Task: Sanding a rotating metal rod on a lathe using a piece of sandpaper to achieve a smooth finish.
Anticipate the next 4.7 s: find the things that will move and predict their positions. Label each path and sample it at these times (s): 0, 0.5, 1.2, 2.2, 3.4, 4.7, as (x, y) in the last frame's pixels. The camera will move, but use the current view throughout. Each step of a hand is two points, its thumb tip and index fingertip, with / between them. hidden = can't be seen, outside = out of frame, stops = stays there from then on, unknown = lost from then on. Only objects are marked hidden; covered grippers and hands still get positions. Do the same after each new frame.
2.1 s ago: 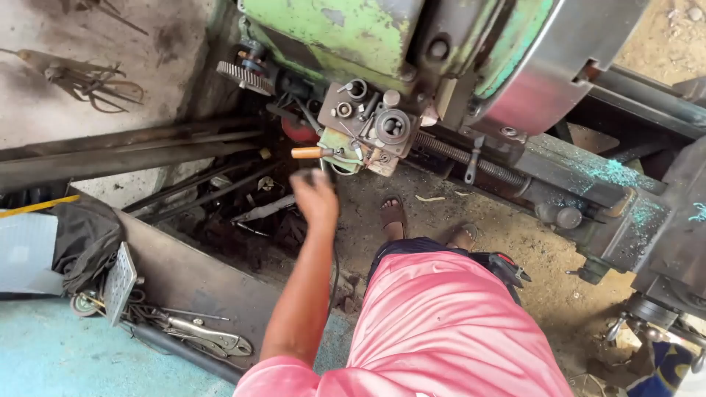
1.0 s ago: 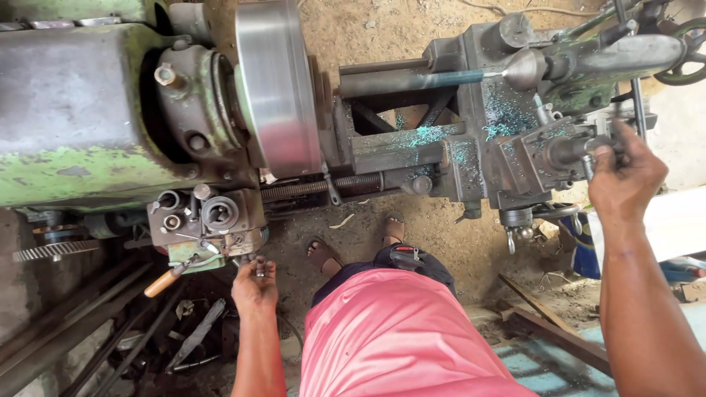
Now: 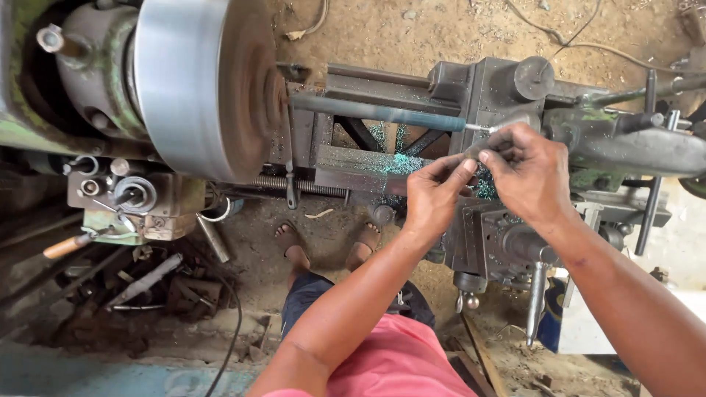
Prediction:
small worn gray sandpaper piece: (478, 151) (458, 127) (453, 129) (467, 170) (446, 141) (441, 137)
left hand: (474, 165)/(472, 158) (456, 131)/(459, 133) (451, 132)/(454, 140) (462, 169)/(465, 173) (449, 145)/(447, 142) (440, 136)/(436, 138)
right hand: (484, 153)/(488, 145) (455, 119)/(461, 120) (448, 121)/(452, 116) (469, 165)/(466, 153) (523, 254)/(547, 244) (530, 252)/(542, 244)

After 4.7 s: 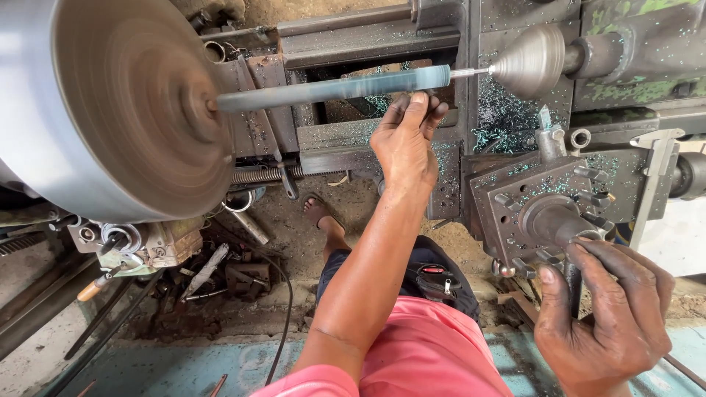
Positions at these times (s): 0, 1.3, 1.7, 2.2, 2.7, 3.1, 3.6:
small worn gray sandpaper piece: (425, 97) (415, 99) (411, 100) (405, 102) (393, 134) (399, 186) (398, 244)
left hand: (423, 97)/(419, 98) (410, 100)/(407, 104) (407, 101)/(403, 105) (400, 102)/(397, 107) (398, 143)/(392, 133) (395, 198)/(396, 194) (387, 248)/(386, 240)
right hand: (551, 263)/(571, 246) (551, 258)/(572, 247) (552, 255)/(572, 249) (552, 256)/(570, 246) (549, 258)/(568, 243) (516, 288)/(546, 262) (426, 238)/(414, 227)

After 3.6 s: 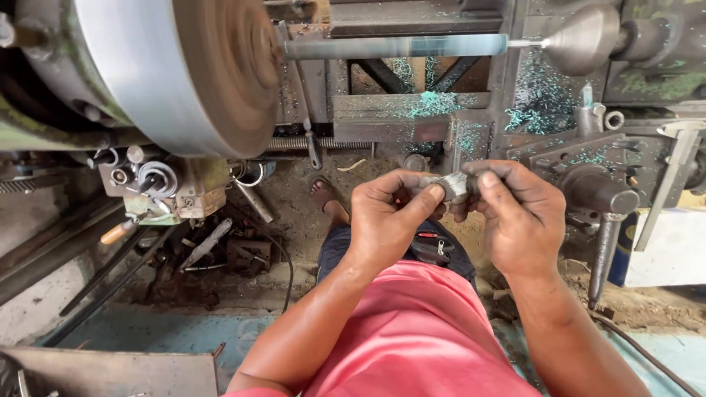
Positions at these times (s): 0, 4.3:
left hand: (441, 189)/(440, 183) (238, 247)/(236, 248)

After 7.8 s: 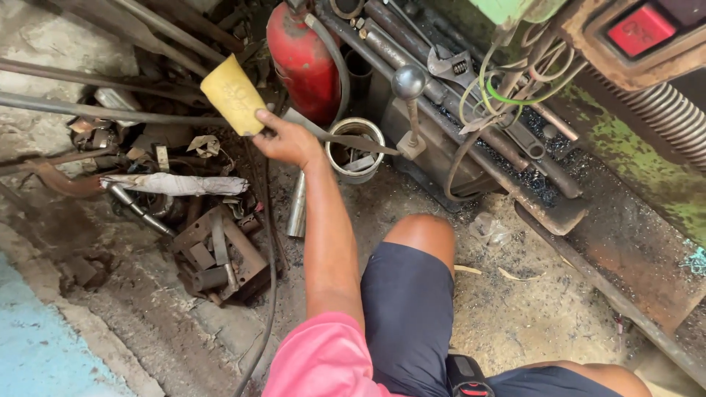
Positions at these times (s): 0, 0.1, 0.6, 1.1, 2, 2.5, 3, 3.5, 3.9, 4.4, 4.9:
gray sandpaper sheet with yellow backing: (234, 96) (231, 94) (299, 115) outside hidden hidden hidden hidden hidden hidden hidden
left hand: (258, 110)/(258, 115) (253, 113)/(249, 119) (300, 137)/(277, 147) outside unknown

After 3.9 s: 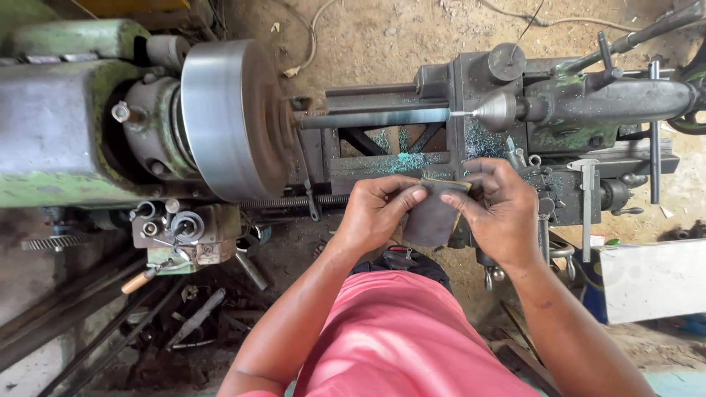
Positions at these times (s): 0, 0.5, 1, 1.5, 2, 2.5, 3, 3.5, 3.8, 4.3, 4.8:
gray sandpaper sheet with yellow backing: (434, 214) (431, 220) (425, 227) (434, 112) (424, 120) (422, 122) (418, 125) (372, 130) (396, 150) (430, 119) (438, 118)
left hand: (423, 188)/(427, 181) (408, 189)/(412, 202) (418, 195)/(410, 203) (426, 130)/(430, 137) (414, 126)/(418, 134) (414, 130)/(419, 138) (411, 133)/(417, 142) (366, 159)/(374, 161) (385, 162)/(390, 170) (436, 118)/(434, 96) (449, 119)/(450, 99)
right hand: (443, 193)/(463, 166) (449, 195)/(455, 205) (434, 199)/(441, 203) (430, 123)/(434, 97) (421, 113)/(423, 101) (416, 114)/(422, 106) (416, 116)/(422, 109) (373, 152)/(384, 99) (403, 170)/(404, 172) (421, 126)/(426, 129) (434, 125)/(433, 128)

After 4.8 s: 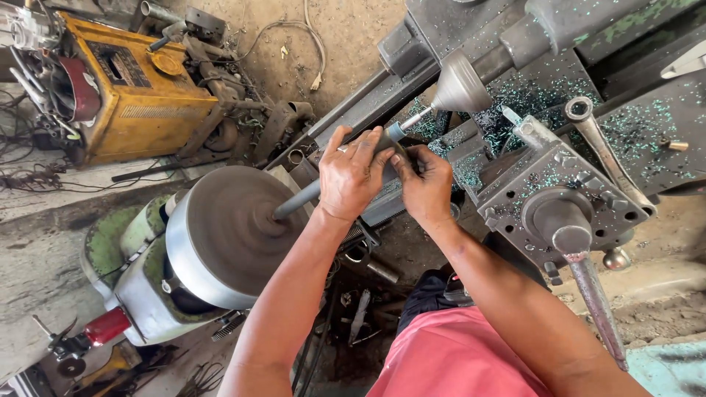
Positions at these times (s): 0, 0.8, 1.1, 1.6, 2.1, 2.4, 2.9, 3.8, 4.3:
gray sandpaper sheet with yellow backing: (387, 151) (373, 240) (376, 277) (394, 225) (393, 174) (403, 161) (380, 138) (374, 131) (404, 139)
left hand: (397, 150)/(383, 128) (380, 253)/(364, 258) (378, 270)/(377, 269) (383, 220)/(387, 211) (384, 182)/(397, 180) (386, 166)/(394, 167) (374, 167)/(381, 168) (359, 104)/(359, 99) (412, 110)/(394, 136)
right hand: (391, 155)/(393, 160) (384, 238)/(383, 229) (365, 262)/(360, 254) (401, 207)/(401, 202) (392, 175)/(400, 173) (419, 163)/(411, 164) (385, 156)/(390, 149) (380, 152)/(390, 131) (390, 152)/(399, 144)

